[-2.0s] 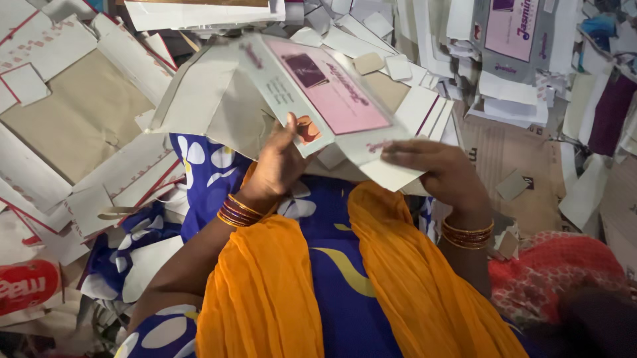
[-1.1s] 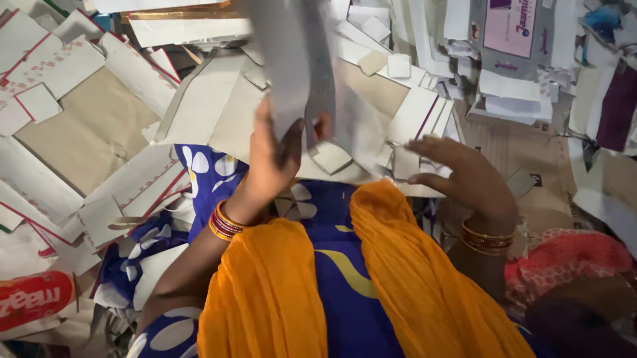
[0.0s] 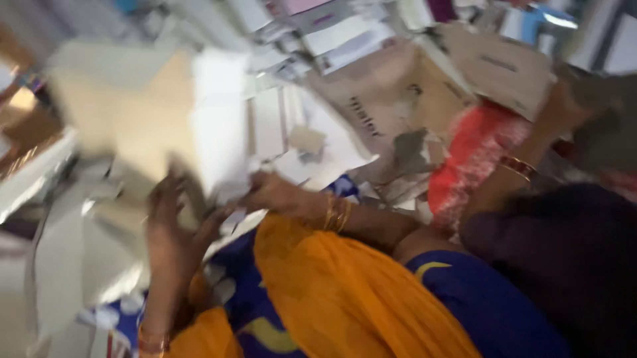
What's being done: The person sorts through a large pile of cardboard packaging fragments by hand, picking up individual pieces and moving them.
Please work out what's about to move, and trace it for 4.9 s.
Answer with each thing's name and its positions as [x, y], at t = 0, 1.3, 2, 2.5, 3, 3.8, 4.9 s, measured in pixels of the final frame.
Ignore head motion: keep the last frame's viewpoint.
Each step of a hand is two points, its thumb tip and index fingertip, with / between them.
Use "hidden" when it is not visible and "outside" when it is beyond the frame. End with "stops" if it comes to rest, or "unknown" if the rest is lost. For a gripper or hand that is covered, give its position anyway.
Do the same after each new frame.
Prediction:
grey and pink Jasmine carton: [149, 114] [207, 156] [207, 99] [48, 161] [121, 184] [141, 136] [66, 137]
left hand: [229, 217]/[192, 177] [241, 219]/[255, 195] [227, 219]/[218, 195] [122, 223]/[149, 174] [166, 219]/[139, 198] [148, 251]/[130, 237] [132, 242]/[112, 239]
right hand: [246, 211]/[232, 199] [258, 137]/[240, 144] [287, 114]/[288, 97] [255, 204]/[223, 179] [286, 220]/[241, 210] [306, 93]/[301, 64] [258, 146]/[271, 127]

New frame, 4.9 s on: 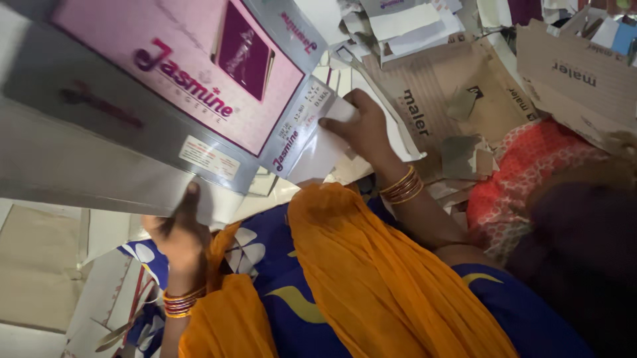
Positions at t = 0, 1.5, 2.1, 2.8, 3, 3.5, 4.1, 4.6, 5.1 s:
grey and pink Jasmine carton: [189, 65] outside outside outside stops
glossy purple carton with white flaps: [179, 110] [179, 110] [179, 110] [167, 93] [151, 103] outside hidden hidden hidden
left hand: [189, 186]/[174, 178] [221, 178]/[218, 158] [225, 178]/[222, 158] [222, 179]/[220, 161] [220, 177]/[220, 160] [221, 178]/[224, 162] [216, 179]/[201, 156] [208, 148]/[186, 141] [206, 170]/[193, 153]
right hand: [321, 122]/[338, 107] outside [410, 7]/[428, 2] [284, 71]/[299, 53] [294, 57]/[291, 40] [248, 84]/[245, 61] [304, 48]/[309, 41] [318, 105]/[324, 87] [353, 60]/[383, 22]

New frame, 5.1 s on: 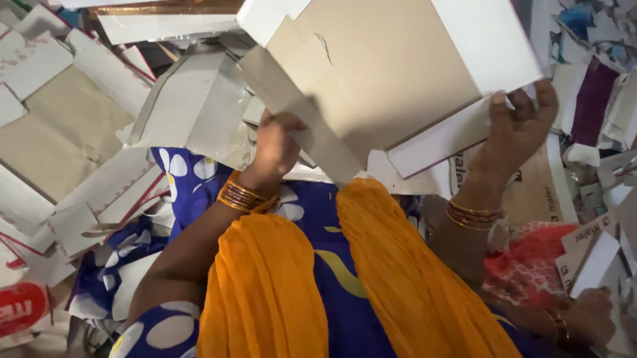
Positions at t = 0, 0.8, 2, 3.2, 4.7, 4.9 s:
glossy purple carton with white flaps: [378, 70] [338, 67] [353, 69] [384, 60] [370, 106] [376, 109]
left hand: [300, 123]/[297, 103] [300, 131]/[297, 103] [260, 118]/[242, 83] [369, 137]/[350, 103] [293, 101]/[312, 101] [270, 99]/[299, 88]
right hand: [497, 94]/[538, 75] [304, 123]/[297, 85] [427, 148]/[432, 134] [405, 166]/[391, 140] [423, 158]/[417, 149] [420, 160]/[414, 153]

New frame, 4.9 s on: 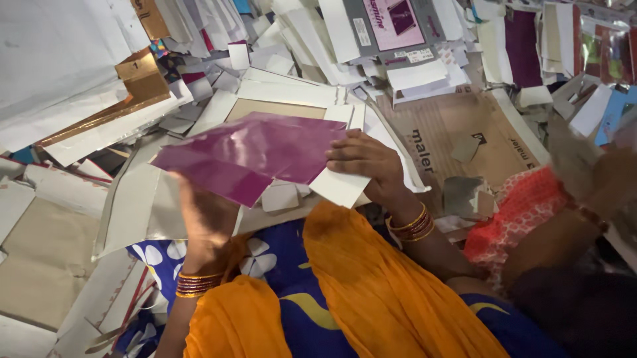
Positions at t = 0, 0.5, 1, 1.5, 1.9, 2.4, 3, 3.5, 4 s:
glossy purple carton with white flaps: [257, 151] [232, 141] [234, 128] [271, 96] [292, 82] [273, 118] [319, 89] [372, 127] [372, 165]
left hand: [174, 174]/[207, 148] [131, 186]/[182, 149] [189, 153]/[184, 139] [205, 165]/[179, 147] [263, 193]/[253, 170] [111, 186]/[175, 167] [218, 176]/[201, 133] [193, 196]/[216, 157] [246, 204]/[267, 194]
right hand: [338, 169]/[329, 165] [332, 199]/[322, 195] [324, 180]/[322, 182] [356, 123]/[350, 124] [339, 132]/[328, 140] [357, 142]/[352, 129] [378, 129]/[385, 111] [399, 106]/[402, 97] [397, 104]/[405, 86]

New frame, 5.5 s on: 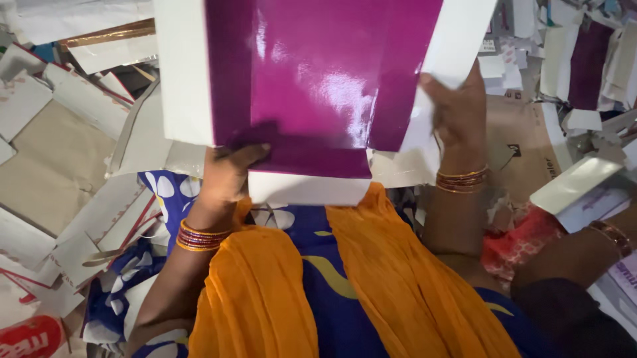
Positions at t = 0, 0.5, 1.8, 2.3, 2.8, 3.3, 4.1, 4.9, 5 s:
glossy purple carton with white flaps: [314, 65] [346, 78] [483, 12] outside outside [473, 15] outside outside outside
left hand: [265, 146]/[260, 130] [238, 122]/[214, 67] [269, 128]/[264, 108] [274, 148]/[274, 129] [276, 147]/[276, 133] [274, 148]/[275, 136] [278, 148]/[277, 137] [278, 138]/[281, 126] [275, 132]/[278, 122]
right hand: [428, 76]/[428, 53] [447, 84]/[456, 75] [497, 77]/[513, 62] [500, 25]/[533, 18] [527, 17]/[561, 9] [473, 70]/[502, 74] [462, 77]/[484, 87] [320, 148]/[322, 100] [314, 152]/[314, 100]

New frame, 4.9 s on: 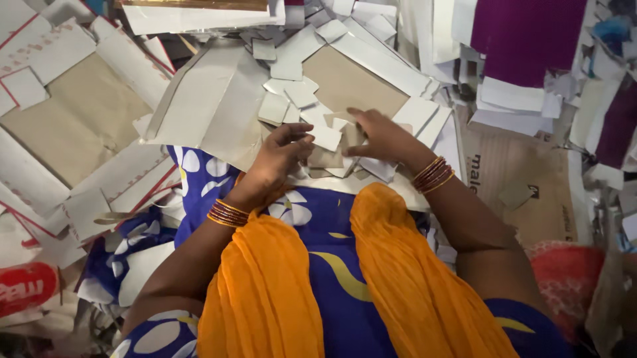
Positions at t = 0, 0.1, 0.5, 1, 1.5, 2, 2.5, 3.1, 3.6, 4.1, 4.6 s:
pink-printed carton with brown inside: [353, 87] [353, 87] [353, 87] [363, 99] [359, 87] [329, 97] [331, 89] [347, 75] [436, 98] [388, 57] [318, 84]
left hand: [309, 145]/[312, 133] [307, 139]/[310, 129] [297, 139]/[303, 127] [290, 136]/[290, 123] [286, 133]/[289, 119] [303, 159]/[301, 143] [305, 168]/[318, 152] [295, 132]/[273, 95] [342, 176]/[331, 112] [369, 194]/[357, 123] [345, 149]/[346, 137]
right hand: [346, 158]/[353, 113] [341, 162]/[346, 112] [342, 173]/[351, 140] [344, 175]/[357, 110] [378, 131]/[368, 121] [351, 182]/[336, 165] [410, 129]/[455, 105] [429, 151]/[426, 135] [461, 144]/[454, 131] [412, 163]/[403, 133] [427, 135]/[412, 92]

